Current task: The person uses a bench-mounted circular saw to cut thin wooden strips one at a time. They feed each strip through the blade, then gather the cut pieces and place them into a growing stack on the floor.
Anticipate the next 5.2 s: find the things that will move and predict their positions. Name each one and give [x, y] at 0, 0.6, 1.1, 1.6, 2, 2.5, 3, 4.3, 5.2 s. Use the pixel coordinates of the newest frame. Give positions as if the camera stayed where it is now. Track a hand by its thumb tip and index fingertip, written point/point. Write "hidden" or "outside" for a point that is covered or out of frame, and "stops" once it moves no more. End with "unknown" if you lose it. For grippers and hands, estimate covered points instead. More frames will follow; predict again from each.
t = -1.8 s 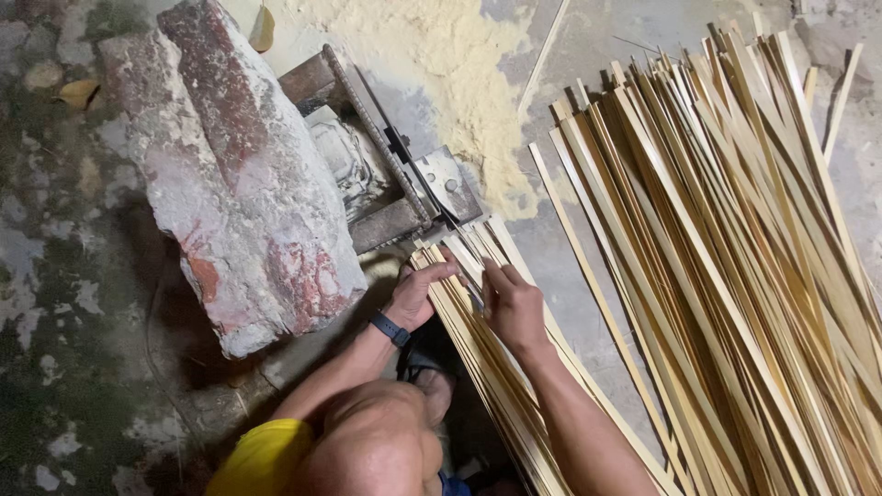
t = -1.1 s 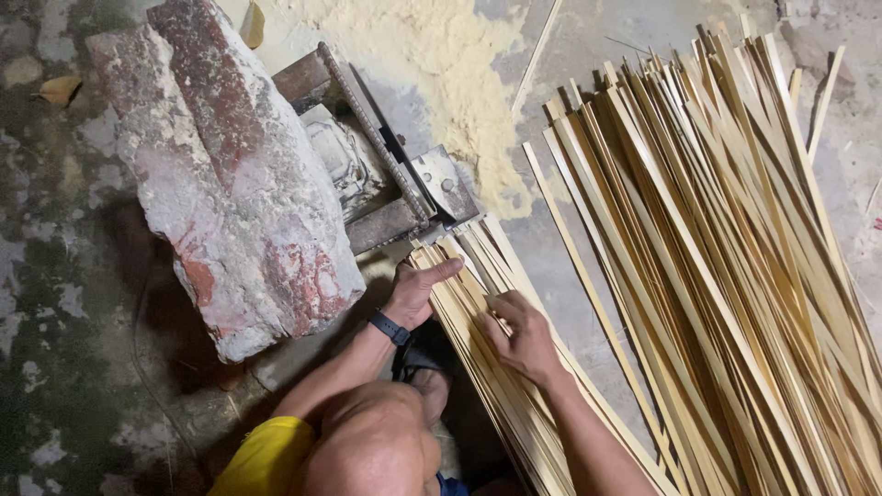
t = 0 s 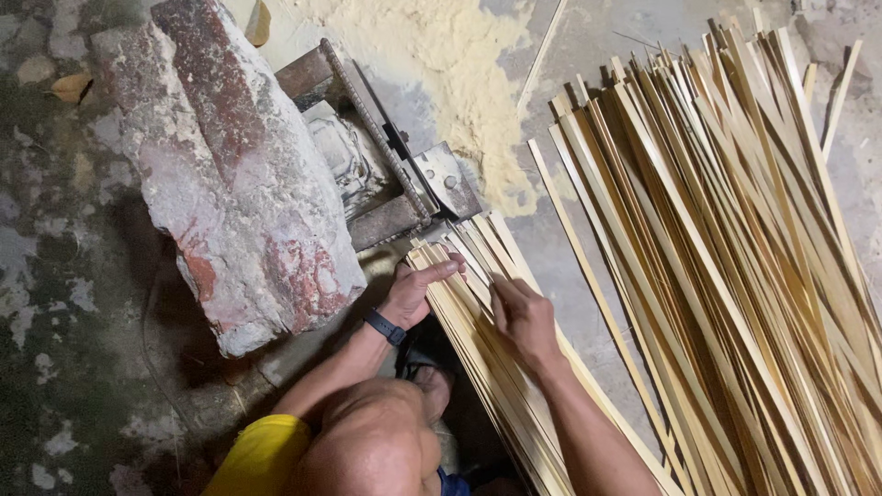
right hand: [498, 294]/[491, 273] [487, 287]/[479, 259] [490, 285]/[486, 263] [478, 280]/[479, 263] [477, 270]/[472, 246] [493, 319]/[489, 296] [498, 286]/[496, 270] [487, 313]/[489, 299] [472, 278]/[477, 252]

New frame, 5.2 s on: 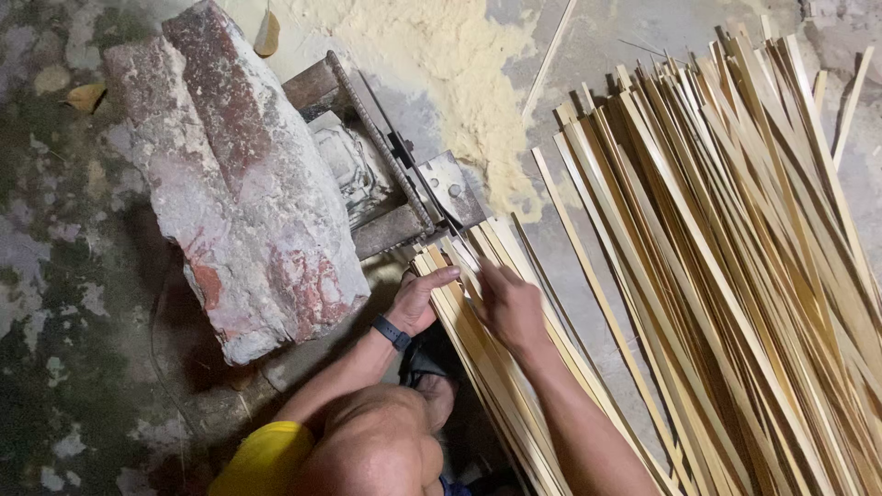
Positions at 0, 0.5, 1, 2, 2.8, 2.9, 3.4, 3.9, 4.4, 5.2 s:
right hand: [475, 287]/[480, 261] [486, 283]/[479, 258] [499, 299]/[500, 272] [465, 263]/[461, 235] [472, 277]/[467, 263] [472, 277]/[465, 252] [490, 299]/[484, 280] [480, 292]/[474, 251] [487, 285]/[483, 265] [492, 298]/[488, 280]

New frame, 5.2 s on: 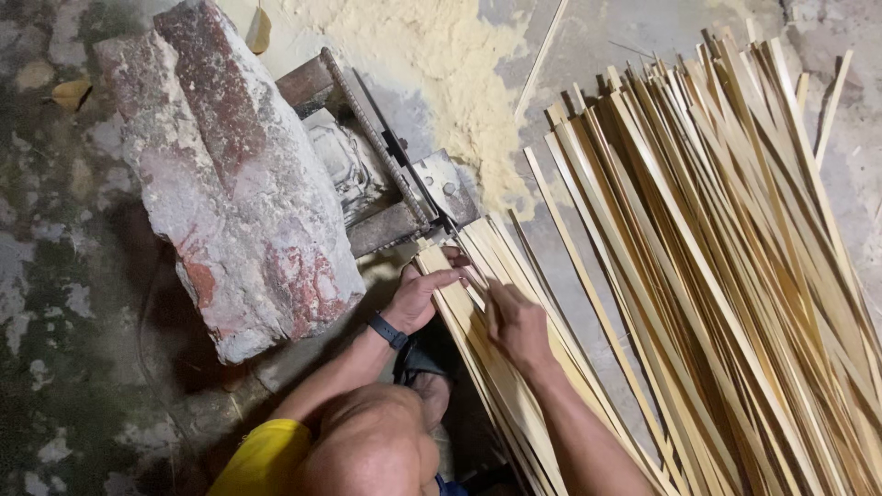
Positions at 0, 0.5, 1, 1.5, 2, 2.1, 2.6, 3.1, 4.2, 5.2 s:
right hand: [489, 296]/[485, 279] [479, 283]/[472, 252] [490, 308]/[488, 294] [457, 266]/[458, 234] [486, 311]/[483, 286] [491, 302]/[485, 276] [462, 267]/[461, 241] [491, 288]/[485, 269] [465, 271]/[462, 251] [457, 266]/[460, 241]

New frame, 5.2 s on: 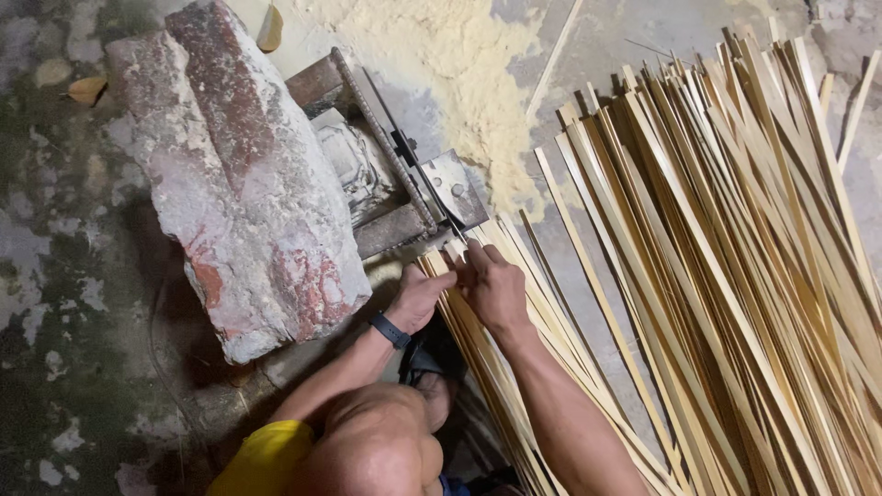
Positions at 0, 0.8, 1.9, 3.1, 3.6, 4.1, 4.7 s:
right hand: [465, 270]/[468, 245] [470, 268]/[468, 253] [475, 276]/[472, 249] [490, 290]/[486, 272] [488, 316]/[483, 313] [483, 279]/[480, 265] [492, 313]/[497, 291]

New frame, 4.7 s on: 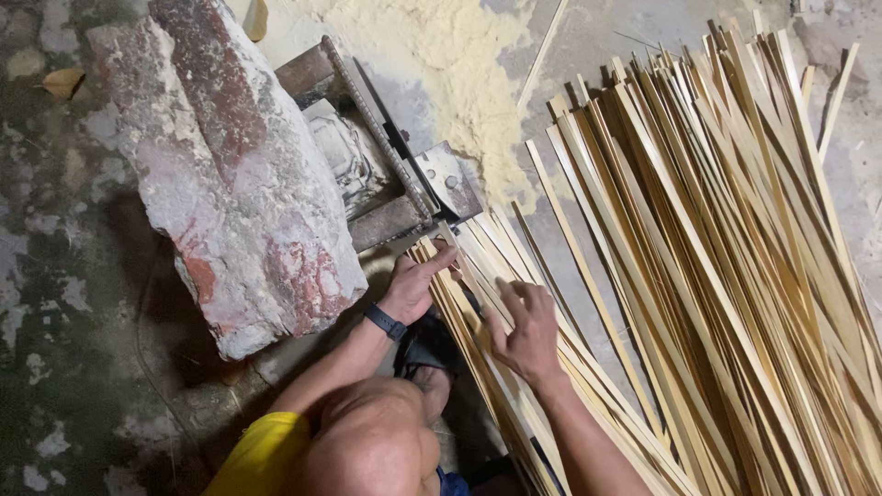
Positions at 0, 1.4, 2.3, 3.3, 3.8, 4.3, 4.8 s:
left hand: [451, 255]/[453, 251] [450, 262]/[449, 258] [451, 272]/[452, 261] [453, 269]/[453, 254] [451, 274]/[453, 254] [461, 277]/[463, 267] [450, 260]/[453, 257]
right hand: [490, 305]/[495, 284] [469, 271]/[465, 242] [487, 283]/[484, 264] [491, 303]/[491, 286] [468, 261]/[462, 249] [480, 318]/[481, 302] [486, 280]/[485, 265]

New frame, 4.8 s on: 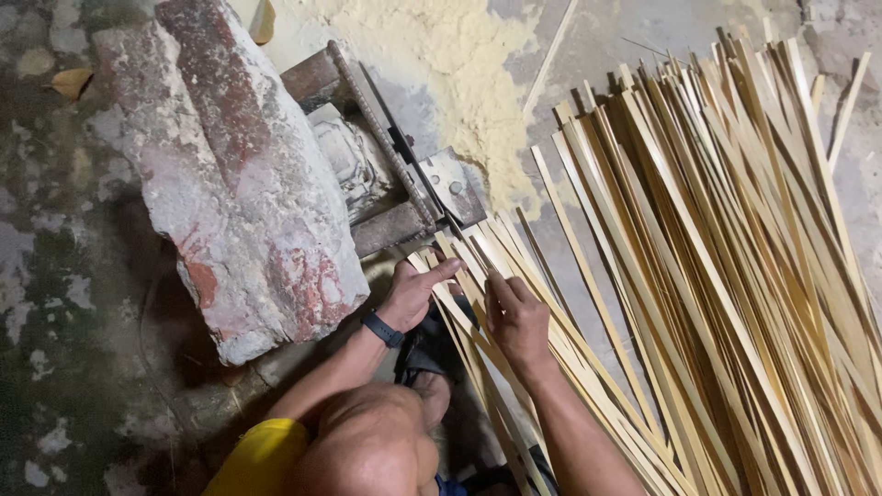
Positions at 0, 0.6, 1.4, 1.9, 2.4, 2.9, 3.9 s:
left hand: [453, 264]/[457, 261] [459, 264]/[453, 262] [459, 277]/[459, 267] [460, 289]/[466, 262] [457, 267]/[456, 260] [457, 279]/[464, 260] [452, 279]/[457, 264]
right hand: [490, 286]/[489, 270] [493, 286]/[491, 271] [471, 294]/[478, 268] [487, 288]/[482, 260] [504, 312]/[512, 285] [474, 279]/[471, 250] [485, 270]/[483, 260]

